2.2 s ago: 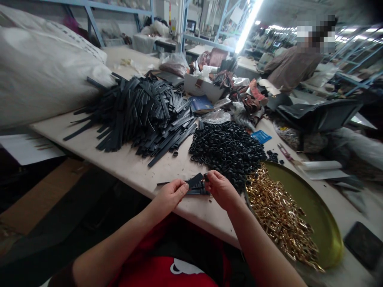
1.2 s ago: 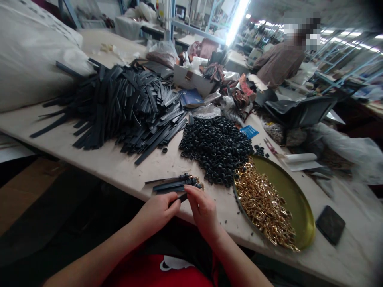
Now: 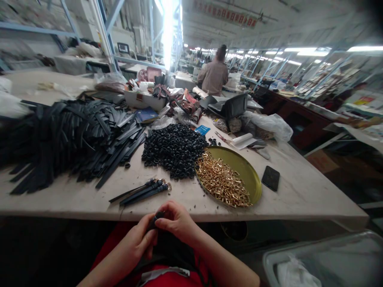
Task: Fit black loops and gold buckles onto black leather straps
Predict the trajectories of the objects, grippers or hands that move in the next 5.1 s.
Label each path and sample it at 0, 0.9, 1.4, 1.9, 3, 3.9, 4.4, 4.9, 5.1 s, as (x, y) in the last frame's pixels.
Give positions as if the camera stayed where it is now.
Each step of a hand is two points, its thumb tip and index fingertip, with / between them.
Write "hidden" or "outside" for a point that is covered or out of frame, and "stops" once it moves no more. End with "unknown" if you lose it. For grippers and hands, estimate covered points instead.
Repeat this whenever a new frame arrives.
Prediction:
black leather strap: (153, 222) (161, 197) (155, 189) (146, 199) (144, 208) (153, 207) (157, 213) (156, 222) (158, 222)
gold buckle: hidden hidden (170, 191) (154, 204) (157, 204) (150, 212) (152, 219) (149, 230) (151, 227)
left hand: (160, 229)/(162, 219) (158, 198)/(157, 208) (158, 195)/(158, 201) (149, 202)/(152, 204) (143, 213)/(147, 220) (151, 211)/(152, 220) (153, 219)/(153, 233) (150, 229)/(149, 245) (151, 228)/(150, 242)
right hand: (157, 220)/(159, 216) (210, 169)/(212, 171) (173, 190)/(173, 193) (153, 207)/(153, 199) (157, 202)/(161, 198) (156, 203)/(155, 210) (156, 215)/(156, 217) (152, 231)/(153, 227) (154, 230)/(155, 228)

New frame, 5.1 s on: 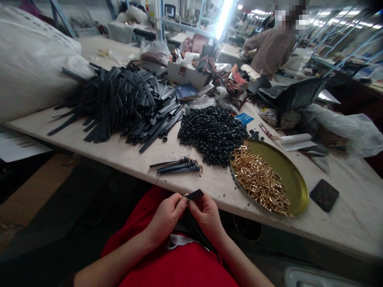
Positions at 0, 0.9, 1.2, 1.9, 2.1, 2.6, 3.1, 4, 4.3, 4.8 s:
black leather strap: (193, 196) (194, 179) (194, 177) (197, 170) (196, 174) (191, 177) (189, 173) (187, 193) (188, 194) (189, 197)
small black loop: hidden hidden hidden (208, 170) (205, 174) (195, 174) (193, 170) hidden hidden hidden
gold buckle: (186, 198) (188, 179) hidden hidden hidden hidden hidden (194, 192) (202, 190) (201, 194)
left hand: (188, 199)/(185, 210) (193, 181)/(186, 189) (193, 176)/(192, 178) (195, 172)/(194, 179) (194, 176)/(191, 184) (191, 177)/(189, 186) (195, 173)/(196, 176) (191, 194)/(187, 194) (191, 199)/(196, 193) (190, 200)/(190, 200)
right hand: (189, 202)/(189, 200) (193, 182)/(193, 183) (199, 179)/(194, 177) (210, 168)/(205, 164) (208, 175)/(204, 170) (197, 176)/(194, 170) (196, 169)/(193, 167) (195, 194)/(197, 194) (194, 192)/(195, 189) (194, 195)/(193, 196)

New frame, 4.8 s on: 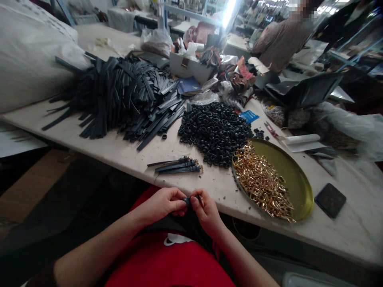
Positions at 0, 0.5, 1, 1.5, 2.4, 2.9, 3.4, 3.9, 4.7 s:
black leather strap: (187, 201) (186, 191) (166, 154) (166, 163) (170, 160) stops
black leather strap: hidden hidden hidden (167, 123) (170, 184) (152, 167) (162, 177) (182, 177) (185, 176)
small black loop: (164, 136) (164, 136) (164, 136) (164, 136) (164, 136) (160, 140) (181, 148) (188, 171) (189, 176)
gold buckle: (199, 198) (194, 186) hidden hidden hidden hidden hidden hidden hidden
left hand: (188, 204)/(188, 204) (186, 193)/(186, 201) (166, 136)/(166, 137) (160, 130)/(162, 131) (176, 164)/(171, 169) (155, 152)/(154, 157) (168, 168)/(174, 165) (184, 174)/(187, 181) (186, 180)/(183, 189)
right hand: (192, 199)/(191, 200) (190, 189)/(185, 184) (177, 155)/(174, 156) (179, 169)/(177, 166) (172, 172)/(172, 183) (160, 142)/(159, 141) (181, 149)/(183, 146) (194, 167)/(191, 165) (194, 177)/(190, 172)

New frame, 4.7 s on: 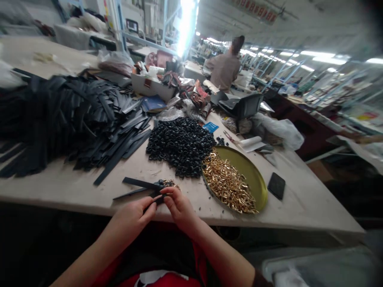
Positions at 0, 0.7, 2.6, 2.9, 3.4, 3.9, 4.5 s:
black leather strap: (156, 199) (171, 198) hidden hidden hidden (181, 191) (166, 202)
small black loop: (160, 198) (179, 197) hidden hidden hidden hidden hidden
left hand: (156, 204)/(155, 214) (168, 202)/(167, 192) unknown
right hand: (165, 198)/(161, 193) (176, 204)/(171, 201) (285, 182)/(286, 184) (272, 175)/(284, 183) (291, 176)/(290, 178) (193, 202)/(188, 191) (174, 208)/(176, 204)

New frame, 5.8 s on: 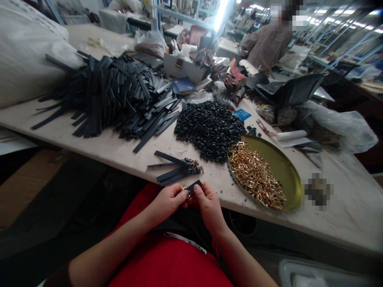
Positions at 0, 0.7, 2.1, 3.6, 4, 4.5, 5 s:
black leather strap: (193, 188) (195, 187) (190, 182) (189, 187) (189, 188) (183, 188) (190, 187)
small black loop: hidden hidden (197, 181) (193, 185) (194, 189) (191, 190) (191, 187)
gold buckle: (186, 191) (187, 190) hidden hidden (181, 187) (191, 185) (202, 183)
left hand: (190, 191)/(187, 201) (193, 192)/(186, 200) (193, 182)/(192, 188) (191, 189)/(194, 188) (187, 189)/(184, 183) (188, 187)/(185, 187) (191, 190)/(191, 189)
right hand: (195, 186)/(193, 192) (190, 188)/(192, 190) (197, 180)/(192, 177) (196, 185)/(194, 184) (204, 182)/(194, 188) (193, 186)/(188, 191) (194, 185)/(197, 181)

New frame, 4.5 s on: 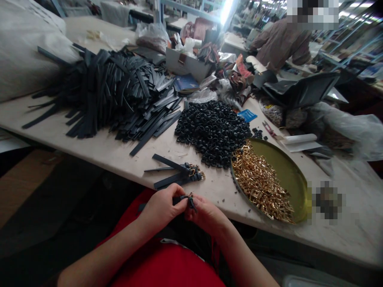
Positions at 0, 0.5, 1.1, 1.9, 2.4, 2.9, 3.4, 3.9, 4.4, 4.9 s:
black leather strap: (171, 163) (171, 163) (171, 163) (171, 163) (160, 160) hidden hidden hidden hidden hidden
black leather strap: (181, 199) (189, 199) (186, 224) (184, 212) (180, 170) hidden hidden hidden hidden hidden
black leather strap: (148, 136) (148, 136) (148, 136) (148, 136) (148, 136) (148, 136) (147, 132) (142, 139) (180, 191) (180, 198)
small black loop: (191, 203) (190, 199) (184, 226) hidden hidden hidden hidden hidden hidden hidden
gold buckle: (191, 196) (203, 195) (202, 202) (199, 212) (196, 167) hidden hidden hidden hidden hidden
bunch of buckled black straps: (174, 177) (174, 177) (174, 177) (174, 177) (179, 178) (176, 164) (164, 166) (161, 167) (173, 163) (173, 163)
left hand: (187, 198)/(185, 197) (191, 204)/(191, 200) (186, 227)/(188, 222) (186, 214)/(185, 219) (180, 188)/(178, 161) (173, 173)/(173, 155) (143, 143)/(138, 142) (138, 145)/(137, 144) (158, 178)/(167, 177) (192, 181)/(192, 184)
right hand: (192, 200)/(188, 203) (194, 196)/(198, 191) (187, 227)/(186, 221) (189, 210)/(184, 201) (191, 167)/(190, 161) (180, 163)/(187, 149) (177, 167)/(183, 152) (183, 175)/(181, 163) (185, 188)/(177, 195) (209, 177)/(206, 177)

